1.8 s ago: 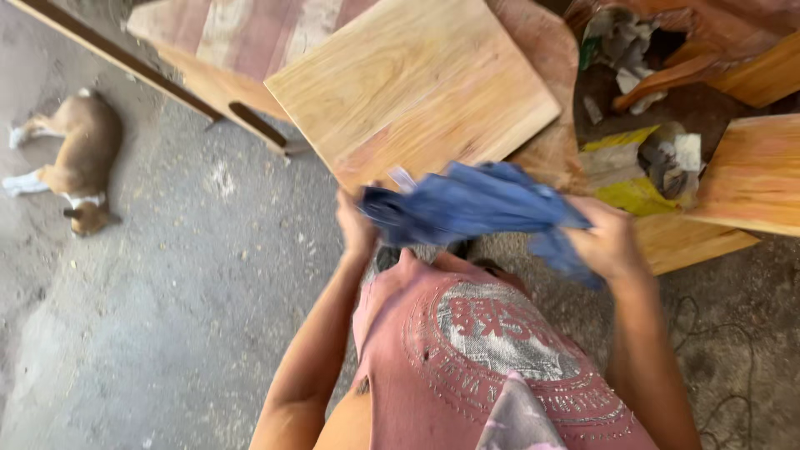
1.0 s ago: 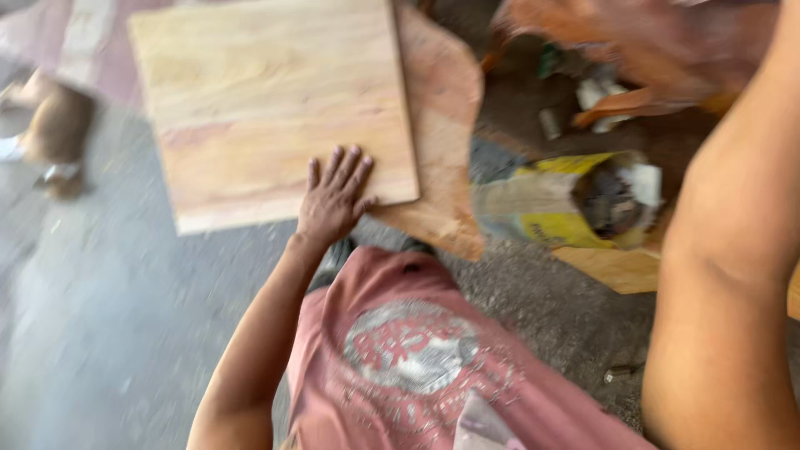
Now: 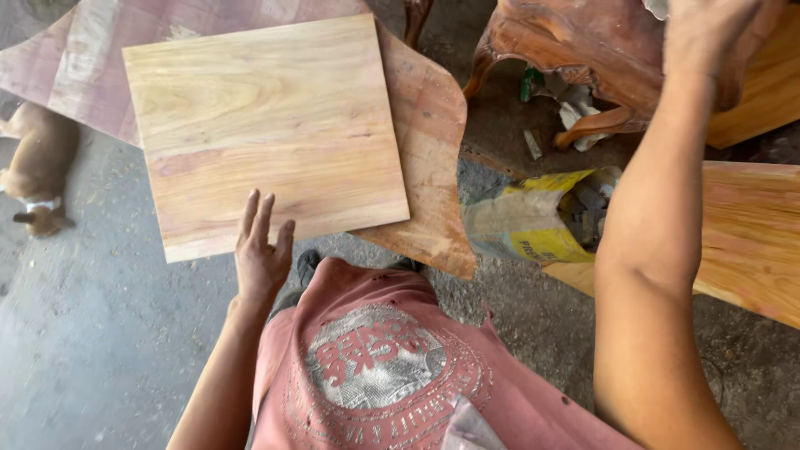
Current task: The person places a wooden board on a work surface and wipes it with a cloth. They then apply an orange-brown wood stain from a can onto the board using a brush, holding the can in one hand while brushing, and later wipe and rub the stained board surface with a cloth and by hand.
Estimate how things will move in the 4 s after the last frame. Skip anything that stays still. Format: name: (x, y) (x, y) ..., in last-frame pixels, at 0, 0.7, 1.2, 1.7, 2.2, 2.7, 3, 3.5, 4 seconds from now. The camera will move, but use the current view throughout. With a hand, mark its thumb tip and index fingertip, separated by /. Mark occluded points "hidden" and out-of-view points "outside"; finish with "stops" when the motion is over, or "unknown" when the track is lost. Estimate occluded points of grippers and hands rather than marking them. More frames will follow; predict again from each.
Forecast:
light wooden board: (266, 135) (266, 135) (280, 166) (293, 179) (285, 163) (282, 163) (291, 161) (289, 160) (288, 150)
folded sandpaper: hidden (324, 229) (341, 222) (425, 225) (330, 246) (423, 186) (310, 197) (393, 151) (338, 119)
left hand: (291, 220)/(271, 193) (296, 210)/(325, 213) (191, 102)/(170, 67) (202, 102)/(192, 63) (196, 102)/(187, 60) (198, 103)/(188, 61) (201, 101)/(192, 62) (194, 92)/(195, 67) (180, 90)/(177, 65)

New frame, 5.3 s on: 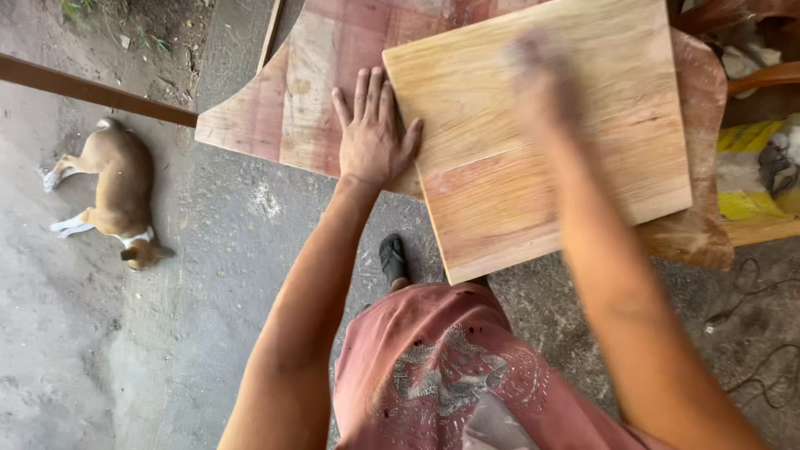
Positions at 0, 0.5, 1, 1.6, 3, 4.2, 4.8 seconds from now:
light wooden board: (540, 135) (532, 126) (494, 119) (488, 135) (491, 137) (500, 140) (481, 148)
folded sandpaper: (530, 50) (664, 84) (610, 77) (390, 67) (524, 66) (402, 31) (414, 70)
left hand: (415, 121)/(383, 83) (437, 189)/(391, 165) (374, 152)/(341, 121) (371, 137)/(341, 112) (372, 137)/(350, 116) (369, 136)/(347, 109) (362, 132)/(348, 120)
right hand: (484, 67)/(484, 42) (591, 91)/(601, 72) (546, 98)/(552, 69) (378, 89)/(366, 75) (499, 89)/(491, 68) (377, 63)/(379, 29) (422, 75)/(435, 47)

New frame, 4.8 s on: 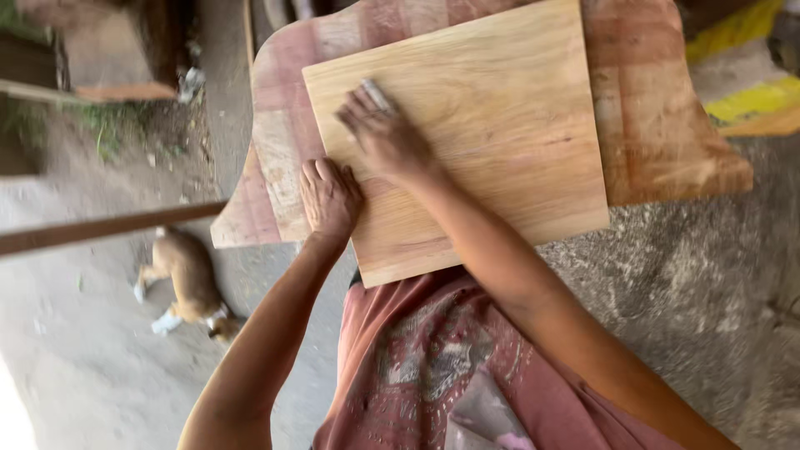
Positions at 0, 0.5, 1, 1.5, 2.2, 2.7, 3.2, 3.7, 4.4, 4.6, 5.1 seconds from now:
light wooden board: (462, 140) (465, 146) (462, 145) (463, 148) (463, 150) (462, 151) (462, 153) (459, 149) (457, 157) stops
folded sandpaper: (370, 100) (430, 85) (494, 68) (564, 51) (570, 91) (502, 147) (535, 144) (599, 159) (596, 187) (569, 192) (531, 220)
left hand: (349, 170)/(333, 164) (418, 99)/(395, 52) (419, 104)/(398, 53) (418, 102)/(397, 53) (419, 102)/(399, 54) (425, 103)/(402, 54) (430, 110)/(400, 57) (428, 107)/(396, 52) (431, 111)/(396, 55) (430, 112)/(396, 59) (430, 105)/(397, 64)
right hand: (380, 102)/(381, 73) (497, 25)/outside unknown

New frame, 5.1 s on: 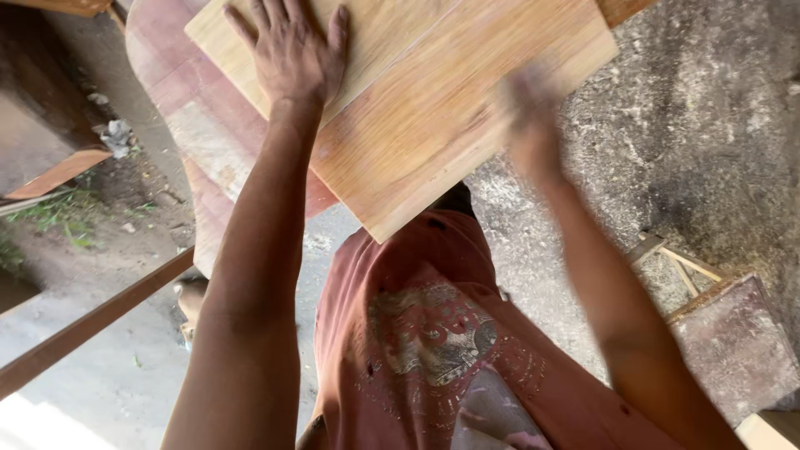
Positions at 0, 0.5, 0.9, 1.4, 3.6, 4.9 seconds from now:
light wooden board: (402, 60) (402, 56) (393, 34) (391, 43) (371, 32) (382, 22)
folded sandpaper: (522, 90) outside (237, 38) outside outside outside
left hand: (345, 3)/outside (279, 57)/(205, 35) (320, 161)/(287, 153) (326, 109)/(252, 104) (375, 185)/(333, 199) (351, 211)/(331, 208)
right hand: (518, 115)/(509, 75) outside (234, 68)/(202, 70) outside outside (670, 75)/(633, 71)

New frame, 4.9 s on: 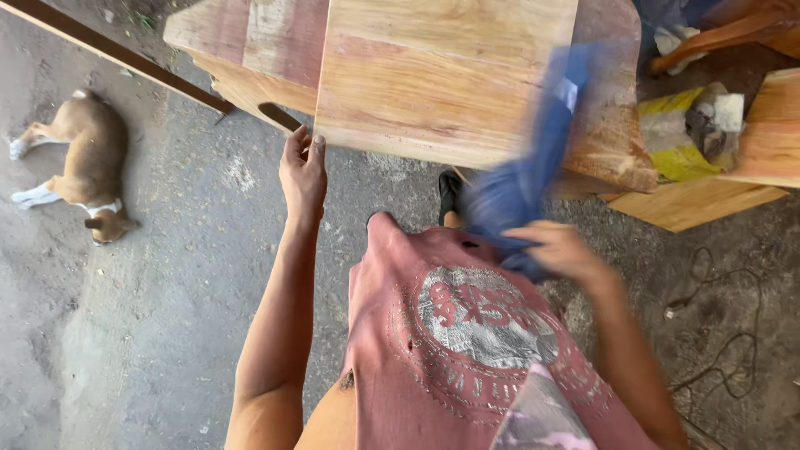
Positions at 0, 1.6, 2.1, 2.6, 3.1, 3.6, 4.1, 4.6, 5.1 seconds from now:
blue cloth: (525, 181) outside hidden hidden hidden hidden hidden hidden hidden
can of wood stain: hidden hidden hidden outside (461, 65) (429, 80) (417, 94) (369, 51) (297, 24)
orange-handled paintbrush: hidden hidden hidden outside (463, 63) (540, 128) (444, 116) (503, 165) (518, 140)
left hand: (319, 138)/(306, 127) (475, 18)/outside unknown
right hand: (564, 239)/(549, 219) outside (619, 173)/(646, 151) (584, 161)/(622, 138) (435, 123)/(442, 75) (538, 131)/(554, 132) (444, 116)/(458, 111) (499, 161)/(507, 161) (494, 125)/(495, 129)

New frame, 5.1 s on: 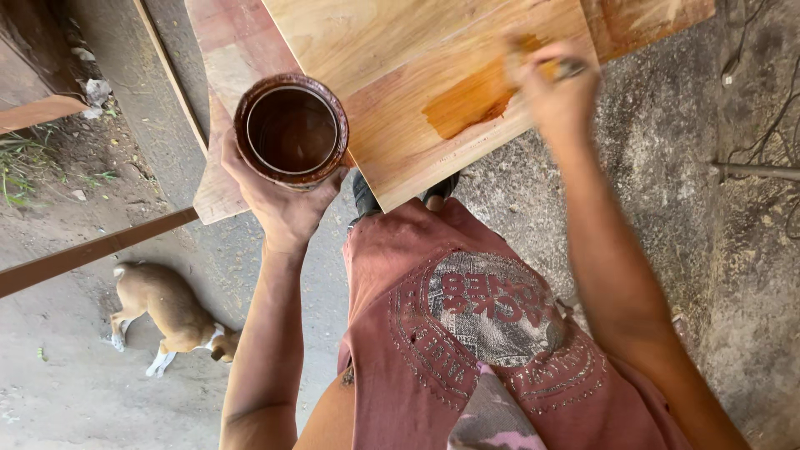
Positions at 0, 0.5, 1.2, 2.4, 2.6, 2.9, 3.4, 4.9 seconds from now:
can of wood stain: (291, 131) (267, 151) (295, 235) (271, 289) (277, 286) (293, 277) (303, 264) (294, 277)
orange-handled paintbrush: (545, 67) (502, 40) (333, 3) (429, 181) (460, 170) (515, 130) (496, 141) (433, 88)
left hand: (348, 169)/(239, 129) (327, 186)/(212, 146) (350, 218)/(259, 261) (327, 287)/(236, 308) (334, 288)/(243, 301) (349, 284)/(257, 287) (356, 277)/(265, 271) (350, 286)/(259, 285)
right hand: (509, 69)/(513, 72) (482, 47)/(487, 50) (340, 17)/(349, 22) (429, 174)/(433, 167) (437, 177)/(440, 172) (513, 121)/(517, 121) (483, 138)/(487, 136) (398, 90)/(406, 98)

